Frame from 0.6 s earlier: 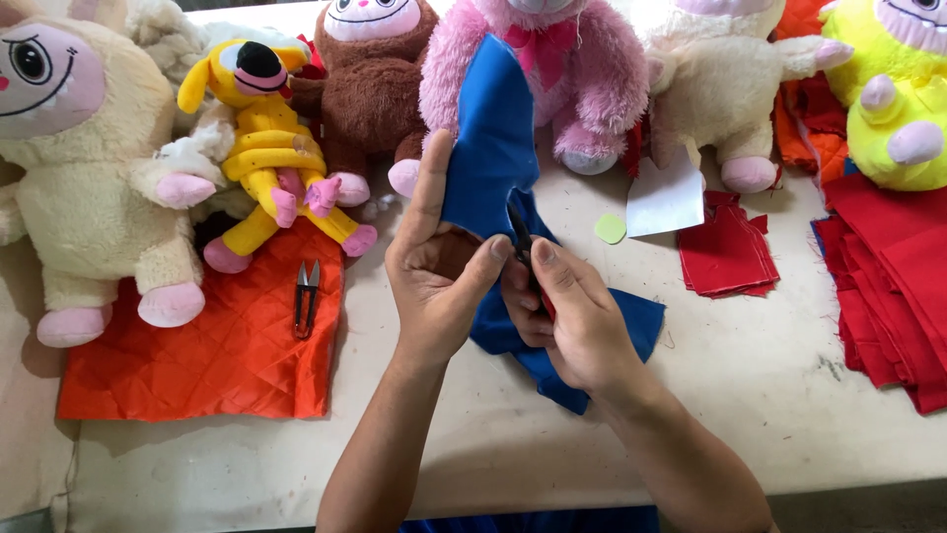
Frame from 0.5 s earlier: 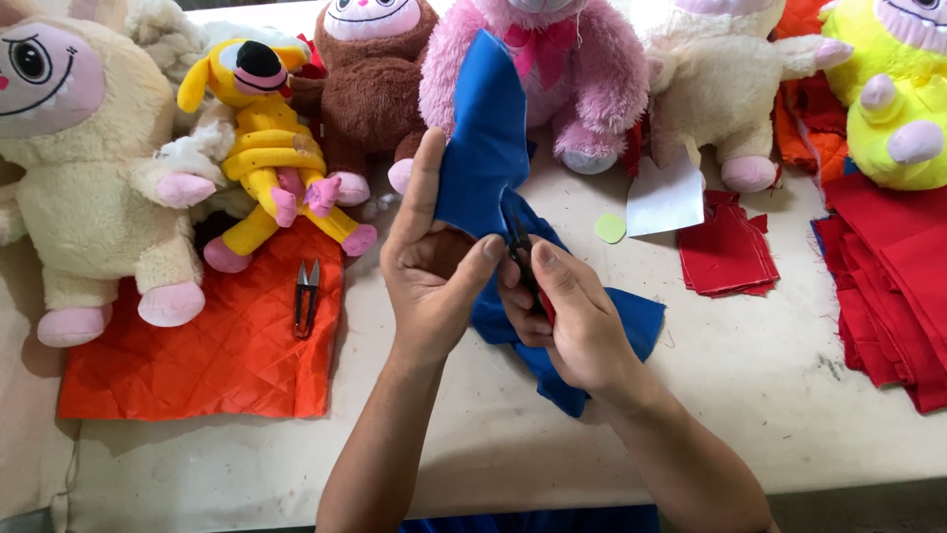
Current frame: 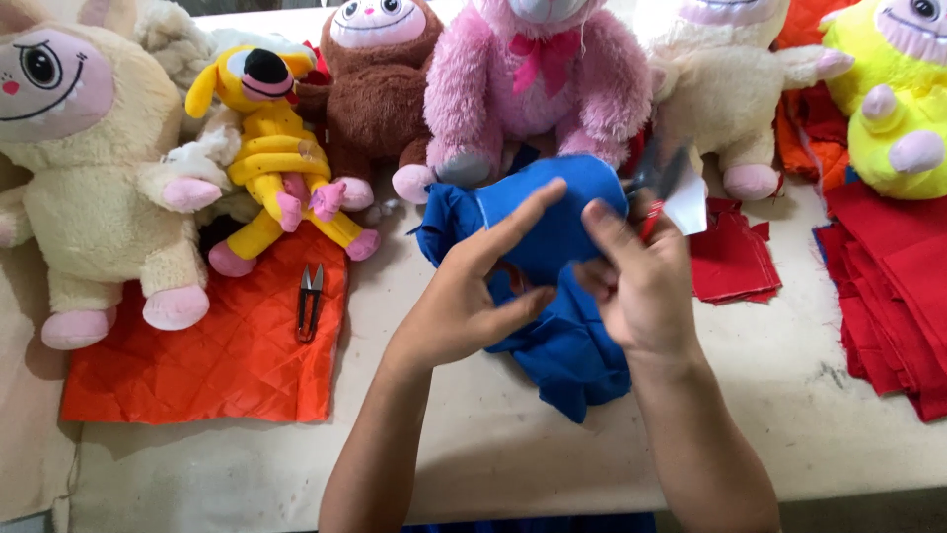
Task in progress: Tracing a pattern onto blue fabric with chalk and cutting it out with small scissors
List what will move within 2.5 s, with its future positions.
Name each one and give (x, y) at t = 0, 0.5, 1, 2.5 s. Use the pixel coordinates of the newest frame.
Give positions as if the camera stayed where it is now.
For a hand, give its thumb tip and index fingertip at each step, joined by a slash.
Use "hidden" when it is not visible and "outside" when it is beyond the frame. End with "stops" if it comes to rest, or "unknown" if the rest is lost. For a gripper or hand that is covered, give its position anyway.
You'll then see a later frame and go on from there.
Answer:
blue fabric: (539, 274) (550, 294) (551, 285) (545, 305)
small red-handled scissors: (651, 195) (605, 211) (648, 174) hidden
left hand: (551, 290)/(556, 187) (532, 252)/(535, 254) (513, 236)/(524, 224) (512, 239)/(497, 240)
right hand: (589, 207)/(621, 228) (546, 247)/(551, 227) (591, 200)/(589, 185) (717, 230)/(753, 251)

